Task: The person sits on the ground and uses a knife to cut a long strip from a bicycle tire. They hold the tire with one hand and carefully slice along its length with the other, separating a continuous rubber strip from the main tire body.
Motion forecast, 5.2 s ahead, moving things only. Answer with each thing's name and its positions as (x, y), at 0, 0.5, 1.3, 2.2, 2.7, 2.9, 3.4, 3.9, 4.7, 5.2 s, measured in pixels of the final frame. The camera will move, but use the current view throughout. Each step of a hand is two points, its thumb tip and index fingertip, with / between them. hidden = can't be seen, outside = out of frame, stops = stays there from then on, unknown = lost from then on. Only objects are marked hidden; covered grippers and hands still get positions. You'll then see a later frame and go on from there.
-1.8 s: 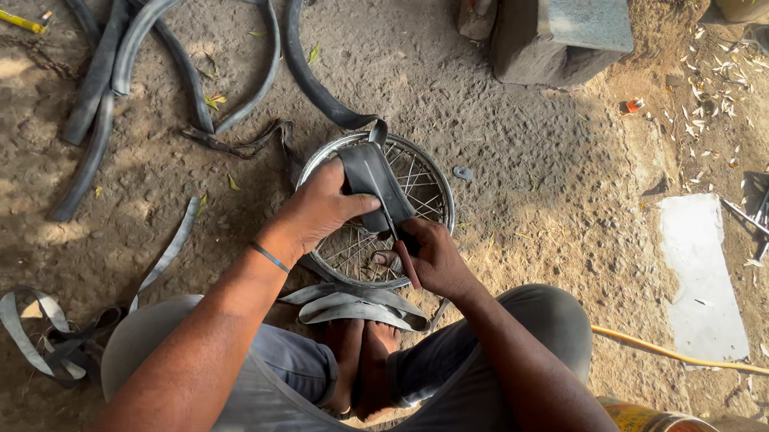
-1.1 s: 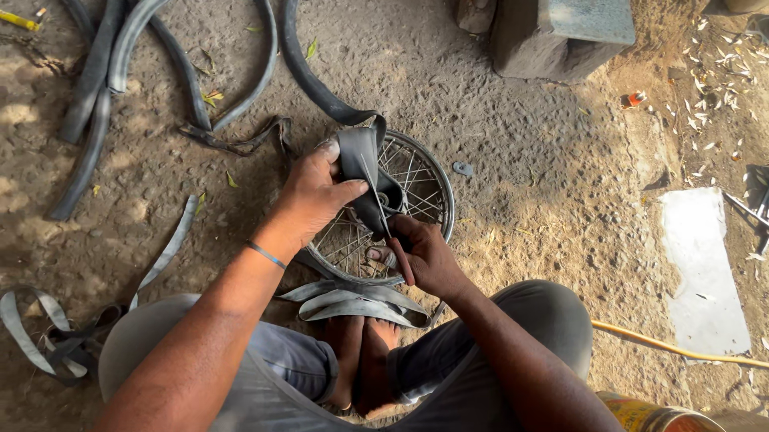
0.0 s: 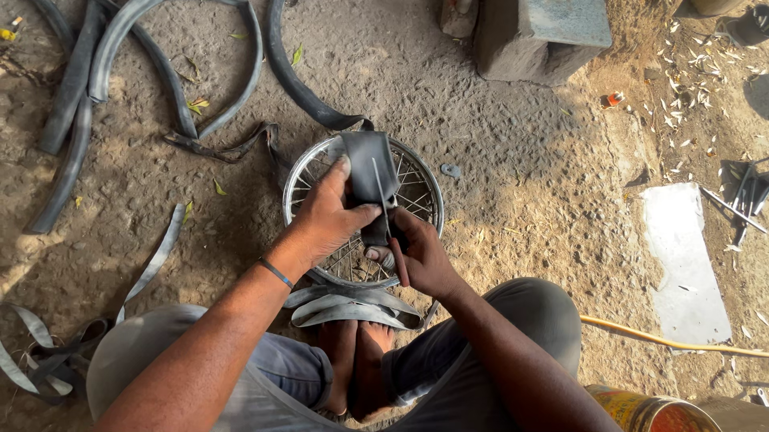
red-handled scissors: (389, 234) (386, 234) (384, 249) (387, 238) (387, 237) (390, 235) (385, 238) (395, 246) (384, 248) (374, 250)
black rubber inner tube, slit open: (368, 170) (365, 169) (371, 192) (374, 185) (376, 163) (379, 168) (369, 178) (371, 174) (356, 183) (342, 182)
left hand: (378, 207)/(363, 164) (369, 200)/(363, 160) (370, 210)/(372, 184) (375, 215)/(376, 179) (374, 202)/(362, 134) (378, 203)/(363, 136) (373, 202)/(377, 185) (371, 208)/(372, 171) (361, 223)/(358, 193) (349, 216)/(346, 188)
right hand: (370, 252)/(372, 228) (364, 256)/(370, 234) (367, 262)/(377, 249) (363, 260)/(373, 240) (365, 256)/(370, 233) (364, 257)/(371, 229) (366, 257)/(376, 245) (369, 260)/(373, 242) (386, 258)/(383, 246) (381, 262)/(379, 242)

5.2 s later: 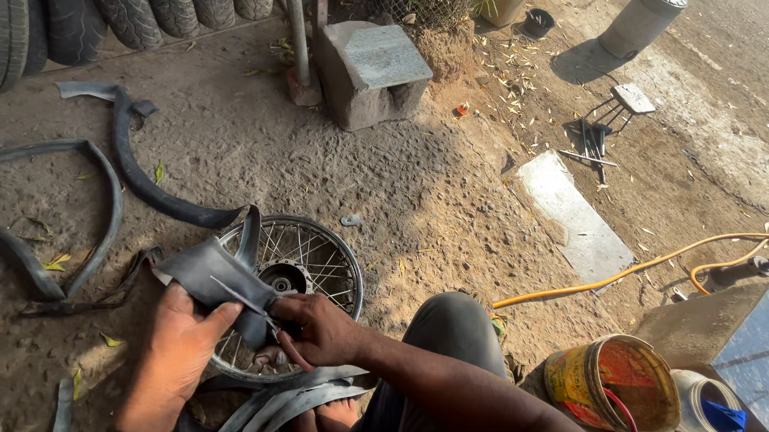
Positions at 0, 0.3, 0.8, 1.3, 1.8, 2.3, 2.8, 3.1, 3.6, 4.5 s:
red-handled scissors: (273, 326) (278, 327) (277, 328) (280, 329) (278, 329) (271, 331) (284, 320) (285, 317) (287, 314) (285, 308)
black rubber inner tube, slit open: (219, 276) (224, 281) (231, 281) (225, 281) (231, 282) (221, 291) (227, 268) (238, 268) (238, 261) (247, 257)
left hand: (238, 305)/(227, 279) (245, 307)/(233, 281) (247, 308)/(242, 287) (242, 304)/(236, 283) (252, 309)/(244, 288) (250, 310)/(242, 288) (243, 295)/(238, 273) (255, 294)/(249, 272) (250, 290)/(237, 258) (262, 292)/(250, 262)
right hand: (283, 334)/(275, 316) (287, 333)/(272, 314) (282, 337)/(279, 324) (282, 336)/(281, 325) (284, 332)/(275, 319) (278, 331)/(267, 318) (277, 326)/(285, 314) (280, 321)/(292, 312) (285, 321)/(286, 311) (267, 336)/(282, 308)

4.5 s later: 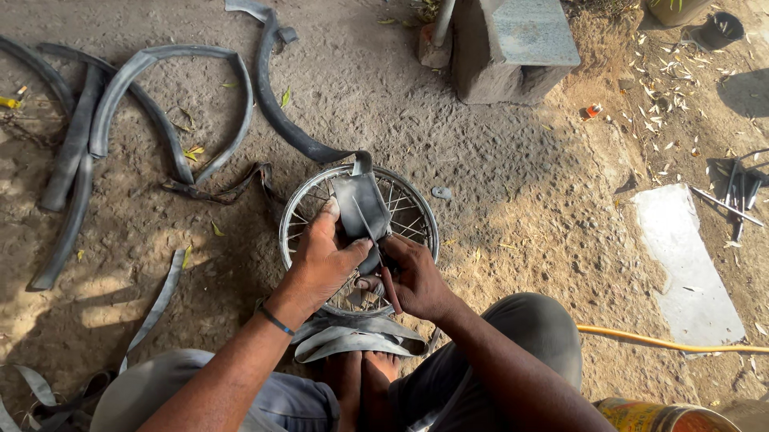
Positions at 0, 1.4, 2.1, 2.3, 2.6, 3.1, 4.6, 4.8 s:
red-handled scissors: (381, 264) (373, 281) (373, 276) stops
black rubber inner tube, slit open: (361, 206) (351, 223) (346, 207) (349, 211) stops
left hand: (366, 243)/(361, 211) (353, 239)/(357, 219) (355, 240)/(351, 207) (359, 242)/(350, 200) (364, 246)/(352, 205) (355, 237)/(351, 209) (356, 240)/(345, 195) (357, 239)/(343, 192)
right hand: (360, 284)/(378, 263) (355, 295)/(370, 280) (352, 296)/(375, 275) (353, 291)/(369, 272) (358, 287)/(361, 263) (355, 295)/(367, 276) (360, 291)/(367, 269) (356, 287)/(360, 269)

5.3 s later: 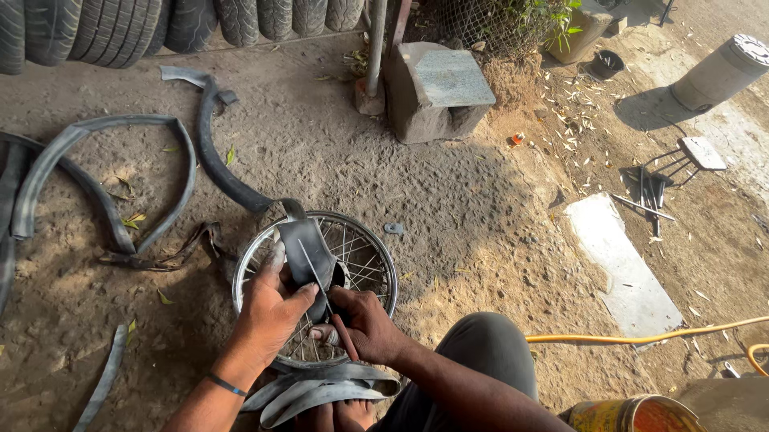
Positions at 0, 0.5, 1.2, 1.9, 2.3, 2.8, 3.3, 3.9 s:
left hand: (317, 285)/(303, 244) (297, 285)/(296, 261) (311, 287)/(304, 258) (309, 278)/(302, 256) (305, 277)/(299, 256) (314, 282)/(305, 258) (317, 278)/(312, 252) (315, 285)/(310, 255)
right hand: (312, 328)/(330, 315) (339, 322)/(340, 312) (325, 321)/(334, 308) (331, 308)/(337, 311) (319, 319)/(317, 314) (325, 315)/(339, 305) (331, 313)/(342, 308) (323, 319)/(341, 310)

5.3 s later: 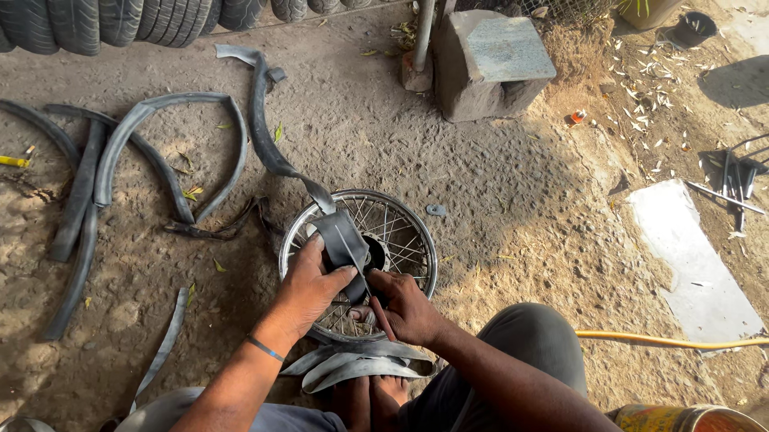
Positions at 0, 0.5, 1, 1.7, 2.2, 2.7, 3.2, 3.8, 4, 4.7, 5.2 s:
black rubber inner tube, slit open: (341, 240) (333, 232) (345, 232) (344, 230) (344, 225) (352, 229) (339, 233) (347, 236) (337, 242) stops
left hand: (353, 268)/(349, 238) (349, 265)/(340, 229) (356, 270)/(348, 230) (348, 259)/(344, 221) (353, 255)/(344, 218) (355, 262)/(337, 217) (349, 261)/(346, 239) (352, 268)/(349, 245) (347, 270)/(352, 254) (343, 269)/(333, 245) (342, 269)/(336, 244)
right hand: (356, 304)/(366, 291) (354, 311)/(368, 298) (357, 311)/(373, 291) (365, 297)/(363, 289) (353, 304)/(362, 287) (355, 305)/(366, 282) (366, 301)/(368, 292) (352, 305)/(355, 279) (349, 311)/(357, 293) (356, 307)/(361, 290) (351, 303)/(358, 296)

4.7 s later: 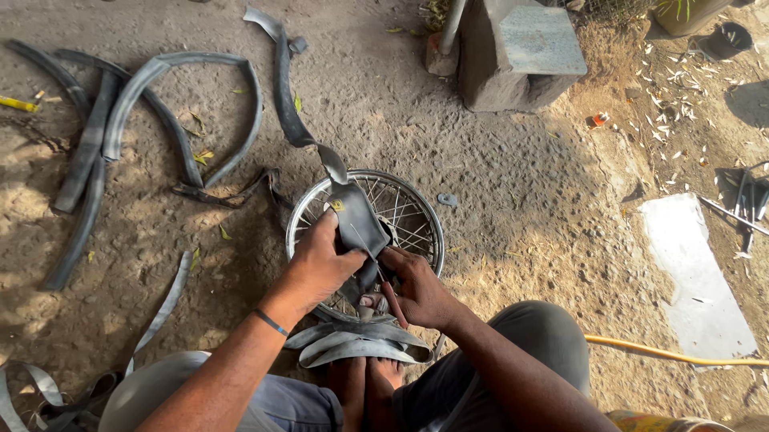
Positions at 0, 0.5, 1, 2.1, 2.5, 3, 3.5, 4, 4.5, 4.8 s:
red-handled scissors: (382, 278) (377, 277) (365, 286) (385, 260) (377, 269) (374, 266) (373, 268) (382, 267) stops
black rubber inner tube, slit open: (357, 217) (354, 218) (343, 235) (371, 200) (363, 217) (356, 202) (354, 205) (360, 205) stops
left hand: (361, 250)/(352, 224) (360, 249)/(356, 223) (348, 264)/(339, 222) (376, 237)/(370, 199) (359, 234)/(366, 210) (360, 234)/(356, 198) (362, 238)/(353, 196) (362, 230)/(366, 210) (366, 235)/(365, 209) (369, 239)/(364, 209)
right hand: (371, 289)/(377, 272) (366, 285)/(373, 278) (369, 303)/(370, 289) (384, 267)/(390, 258) (378, 277)/(380, 269) (372, 277)/(376, 264) (365, 278)/(373, 267) (370, 277)/(379, 267) (370, 274)/(382, 260) (365, 280)/(384, 262)

